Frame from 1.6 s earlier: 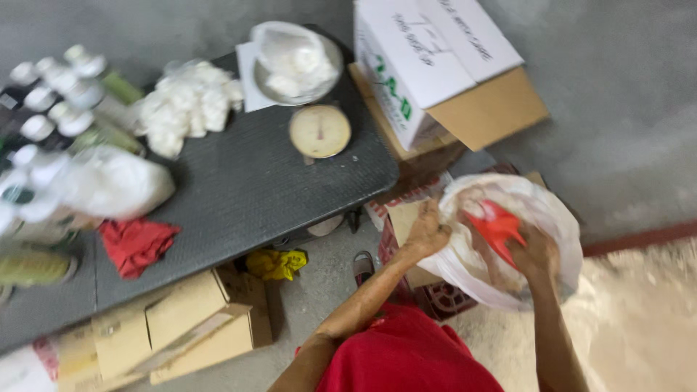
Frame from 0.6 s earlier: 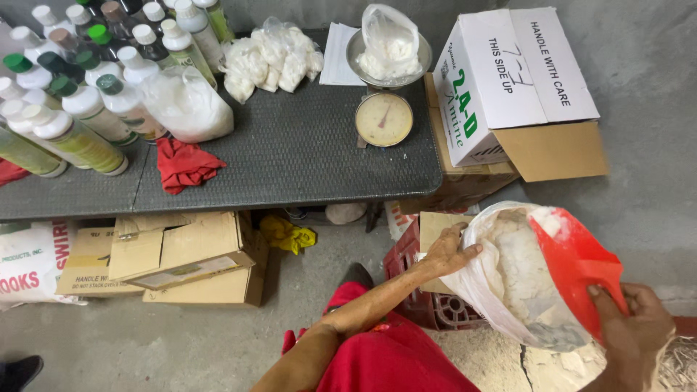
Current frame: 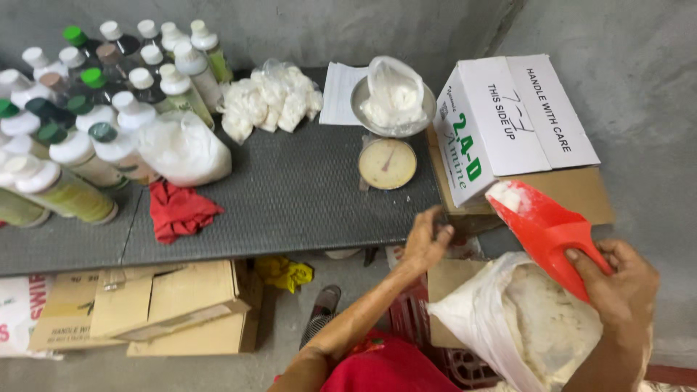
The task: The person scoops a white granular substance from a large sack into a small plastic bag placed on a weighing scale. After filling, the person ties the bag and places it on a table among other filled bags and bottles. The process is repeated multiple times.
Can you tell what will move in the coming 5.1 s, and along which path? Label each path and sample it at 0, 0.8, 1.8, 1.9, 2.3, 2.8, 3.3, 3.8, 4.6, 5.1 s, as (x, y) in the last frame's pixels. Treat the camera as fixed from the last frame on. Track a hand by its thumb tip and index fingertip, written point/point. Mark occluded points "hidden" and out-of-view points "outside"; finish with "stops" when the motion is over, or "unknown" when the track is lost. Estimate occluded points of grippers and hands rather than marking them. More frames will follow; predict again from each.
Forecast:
red plastic scoop: (543, 230) (428, 94) (483, 128) (517, 152) (594, 335) (541, 313) stops
small plastic bag of white granules: (394, 96) (401, 102) (401, 81) (396, 89) (396, 89) (396, 89) (396, 89) (396, 89) (396, 89) (412, 100)
left hand: (449, 230)/(437, 207) (388, 77)/(391, 72) (383, 97)/(373, 79) (408, 114)/(398, 95) (541, 283)/(539, 273) (551, 322)/(571, 284) (580, 283)/(570, 270) (521, 273)/(526, 246) (373, 90)/(367, 77) (409, 78)/(393, 74)
right hand: (572, 251)/(584, 251) (442, 101)/(450, 88) (499, 148)/(510, 145) (535, 175)/(553, 172) (619, 350)/(629, 352) (618, 289)/(609, 281) (591, 291)/(593, 279) (583, 260)/(586, 252) (437, 90)/(453, 81) (424, 94)/(434, 85)

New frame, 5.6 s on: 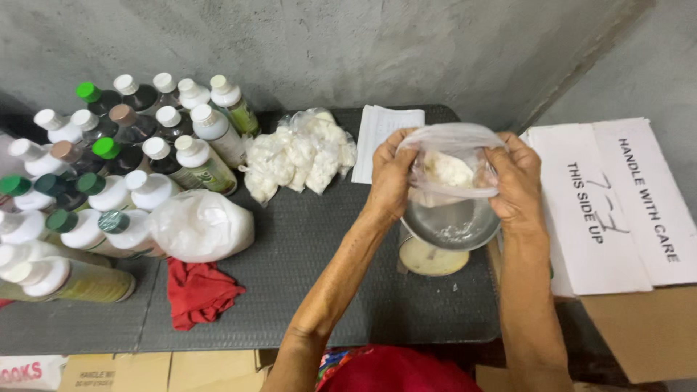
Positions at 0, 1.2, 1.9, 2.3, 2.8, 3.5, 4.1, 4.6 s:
small plastic bag of white granules: (452, 164) (331, 263) (352, 246) (342, 256) (332, 269) (345, 261) (348, 270) (355, 283)
left hand: (416, 144)/(425, 136) (305, 245)/(313, 242) (328, 243)/(336, 234) (325, 284)/(315, 235) (336, 303)/(328, 267) (353, 275)/(351, 261) (304, 300)/(296, 267) (344, 293)/(356, 278)
right hand: (488, 144)/(487, 144) (377, 231)/(378, 224) (331, 284)/(341, 245) (339, 274)/(346, 251) (334, 277)/(333, 270) (329, 248)/(334, 241) (283, 290)/(279, 264) (361, 302)/(361, 305)

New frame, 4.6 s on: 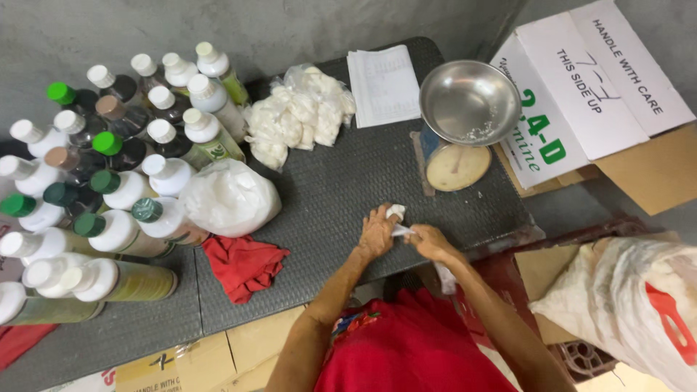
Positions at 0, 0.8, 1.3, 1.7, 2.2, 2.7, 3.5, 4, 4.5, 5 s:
small plastic bag of white granules: (399, 221) (412, 257) (508, 255) (455, 297) (417, 269) (384, 232) (381, 214) (378, 212) stops
left hand: (392, 232)/(400, 216) (417, 253)/(411, 246) (501, 271)/(500, 267) (462, 289)/(463, 285) (405, 269)/(408, 267) (389, 247)/(388, 242) (384, 214)/(386, 212) stops
right hand: (410, 236)/(409, 240) (451, 239)/(444, 245) (494, 285)/(488, 295) (494, 291)/(494, 296) (482, 242)/(475, 241) (403, 256)/(402, 249) (391, 210)/(392, 205) (390, 207)/(391, 203) (389, 209)/(390, 207) (390, 214)/(392, 208)

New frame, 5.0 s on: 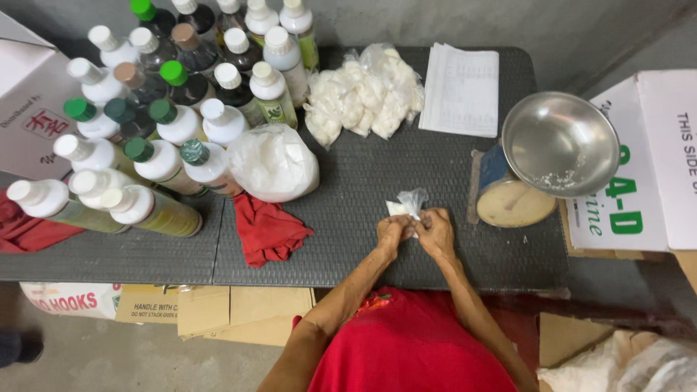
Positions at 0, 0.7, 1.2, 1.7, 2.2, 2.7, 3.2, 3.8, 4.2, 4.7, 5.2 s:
small plastic bag of white granules: (406, 211) (410, 213) (394, 189) (384, 86) (385, 102) stops
empty clear plastic bag: hidden hidden hidden hidden hidden (256, 154) (308, 172) (429, 204) (473, 233) (509, 292) (505, 311)
left hand: (409, 217)/(413, 218) (413, 213)/(410, 205) (395, 184)/(393, 178) (374, 104)/(366, 84) (275, 160)/(275, 151) (251, 143)/(250, 144) (270, 145)/(278, 141) (354, 166)/(363, 168) (382, 202)/(386, 199) (428, 262)/(425, 251) (425, 269)/(415, 255)
right hand: (417, 223)/(422, 218) (411, 204)/(412, 200) (392, 189)/(395, 178) (374, 90)/(376, 70) (380, 139)/(382, 122) (362, 185)/(357, 176) (329, 168)/(323, 153) (502, 196)/(501, 191) (586, 255)/(594, 242) (603, 312)/(607, 303) (614, 335)/(613, 335)

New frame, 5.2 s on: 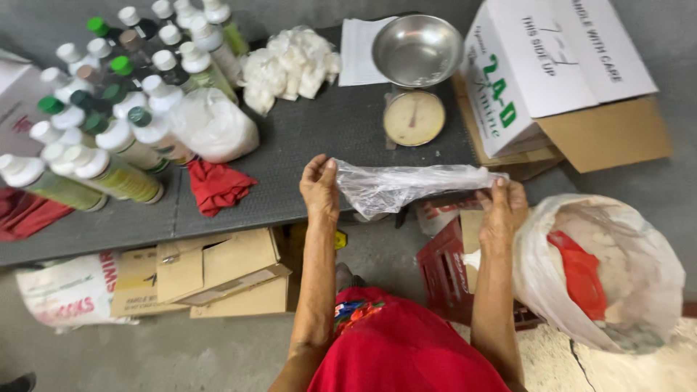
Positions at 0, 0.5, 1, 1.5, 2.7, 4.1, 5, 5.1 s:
empty clear plastic bag: (408, 183) (414, 214) (417, 196) (425, 202) (405, 203) (431, 213) (427, 207) (428, 192)
left hand: (334, 160)/(327, 153) (393, 188)/(402, 187) (411, 194)/(407, 186) (398, 223)/(399, 218) (387, 172)/(392, 176) (406, 212)/(409, 194) (410, 203)/(415, 189) (412, 188)/(414, 172)
right hand: (500, 181)/(501, 183) (440, 201)/(449, 194) (431, 220)/(441, 203) (457, 209)/(450, 209) (428, 212)/(426, 215) (450, 233)/(451, 223) (447, 217)/(443, 195) (444, 204)/(445, 179)

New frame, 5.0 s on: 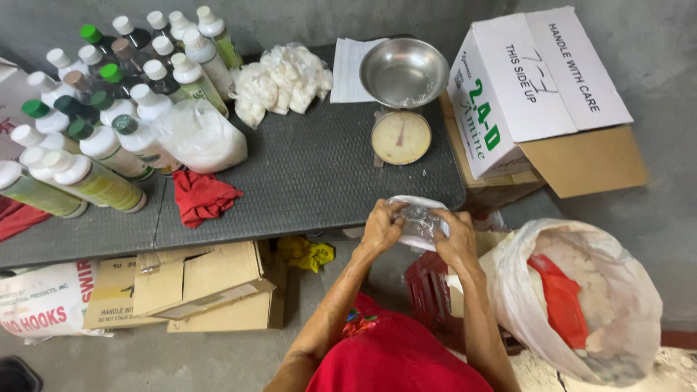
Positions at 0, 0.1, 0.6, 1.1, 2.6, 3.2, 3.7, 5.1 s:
red plastic scoop: (560, 301) (560, 301) (560, 301) (560, 301) (544, 299) (573, 337) (566, 323) (534, 281)
empty clear plastic bag: (418, 221) (420, 206) (414, 69) (412, 69) (418, 74) stops
left hand: (402, 217)/(407, 203) (404, 202)/(406, 186) (394, 80)/(393, 57) (397, 75)/(392, 65) (548, 248)/(563, 243) (581, 249)/(596, 228) (572, 245)/(578, 233) (572, 236)/(567, 234)
right hand: (438, 232)/(434, 209) (435, 219)/(436, 194) (437, 84)/(443, 42) (434, 78)/(424, 54) (561, 322)/(576, 321) (590, 352)/(592, 351) (579, 328)/(590, 331) (547, 290)/(561, 286)

